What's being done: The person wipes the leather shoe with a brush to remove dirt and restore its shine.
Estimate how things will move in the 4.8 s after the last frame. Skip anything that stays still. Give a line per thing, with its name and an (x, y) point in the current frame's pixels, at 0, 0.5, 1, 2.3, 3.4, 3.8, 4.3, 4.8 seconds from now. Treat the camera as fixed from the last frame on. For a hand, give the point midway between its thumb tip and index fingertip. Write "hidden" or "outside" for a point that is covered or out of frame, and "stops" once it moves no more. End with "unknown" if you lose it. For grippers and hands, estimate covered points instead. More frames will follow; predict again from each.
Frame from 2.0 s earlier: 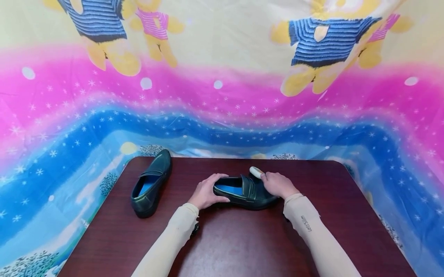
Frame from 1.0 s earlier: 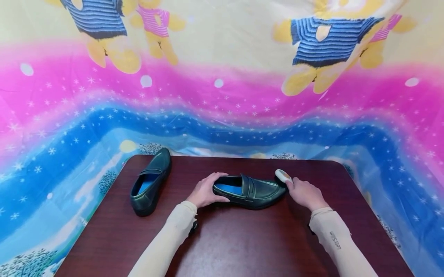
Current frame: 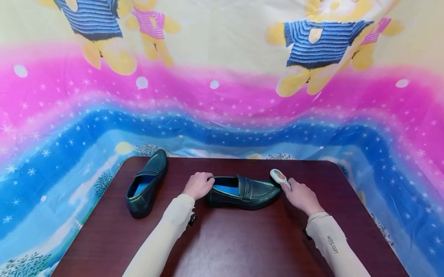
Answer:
dark leather loafer: (243, 192) (243, 192) (245, 174) (242, 189) (245, 190) (250, 187) (251, 187) (244, 189)
white shoe brush with orange spot: (283, 181) (282, 181) (288, 171) (281, 170) (273, 173) (238, 190) (233, 187) (257, 186)
left hand: (216, 179) (218, 177) (218, 169) (215, 189) (223, 179) (219, 174) (220, 175) (220, 179)
right hand: (287, 186) (286, 185) (293, 175) (285, 176) (276, 180) (243, 195) (237, 194) (261, 193)

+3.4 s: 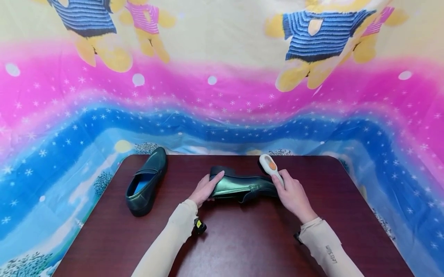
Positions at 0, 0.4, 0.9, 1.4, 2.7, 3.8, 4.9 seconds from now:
white shoe brush with orange spot: (273, 170) (238, 187) (232, 184) (256, 183) (262, 185) (257, 181) (264, 181)
right hand: (276, 177) (242, 192) (236, 192) (261, 190) (266, 193) (260, 188) (266, 188)

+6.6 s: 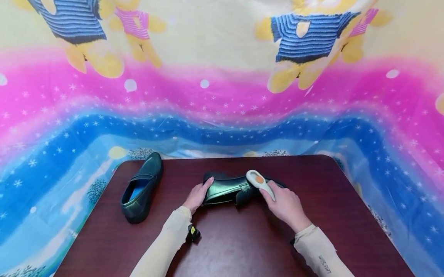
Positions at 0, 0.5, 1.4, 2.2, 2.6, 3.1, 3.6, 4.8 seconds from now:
white shoe brush with orange spot: (262, 185) (271, 182) (244, 183) (259, 180) (250, 185) (275, 184) (262, 178) (259, 182)
right hand: (266, 192) (276, 190) (249, 188) (265, 189) (256, 191) (278, 191) (266, 184) (267, 189)

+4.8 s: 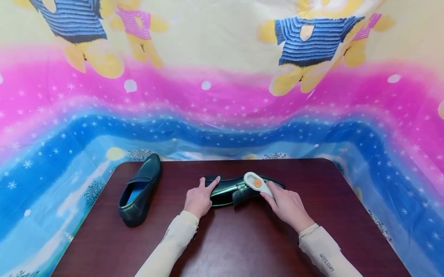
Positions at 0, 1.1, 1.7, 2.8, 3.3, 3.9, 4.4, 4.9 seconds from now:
white shoe brush with orange spot: (260, 185) (266, 178) (291, 187) (287, 188) (290, 179) (294, 185) (282, 184) (284, 184)
right hand: (268, 192) (274, 185) (296, 194) (295, 194) (295, 186) (299, 193) (288, 189) (291, 189)

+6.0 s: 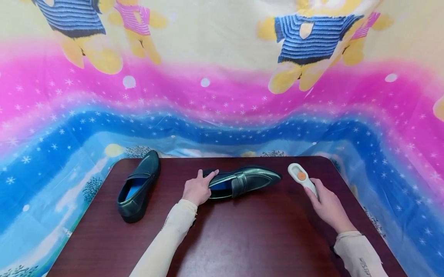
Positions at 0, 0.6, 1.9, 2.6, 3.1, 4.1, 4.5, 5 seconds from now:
dark leather loafer: (241, 183) (242, 183) (242, 183) (242, 183) (240, 178) (252, 185) (260, 183) (264, 183)
white shoe brush with orange spot: (305, 180) (309, 181) (313, 184) (317, 190) stops
left hand: (215, 180) (215, 180) (215, 180) (216, 180) (217, 178) (251, 194) (264, 201) (269, 203)
right hand: (310, 185) (315, 187) (322, 190) (291, 180) (237, 179) (257, 171) (263, 168) (266, 168)

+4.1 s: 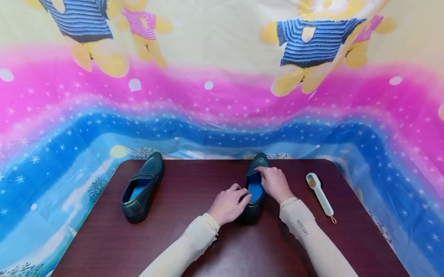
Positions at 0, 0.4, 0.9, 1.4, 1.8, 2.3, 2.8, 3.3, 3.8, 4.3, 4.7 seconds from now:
dark leather loafer: (255, 188) (263, 185) (266, 185) stops
dark leather loafer: (143, 187) (143, 187) (143, 187) (143, 187) (143, 187) (143, 187) (143, 187) (143, 187) (143, 188) (150, 185) (163, 185)
left hand: (253, 196) (266, 203) (271, 205) (271, 206) (269, 207) (218, 190) unknown
right hand: (260, 173) (265, 170) (269, 171) (270, 171) (269, 173) (294, 171) (320, 189) (321, 195) stops

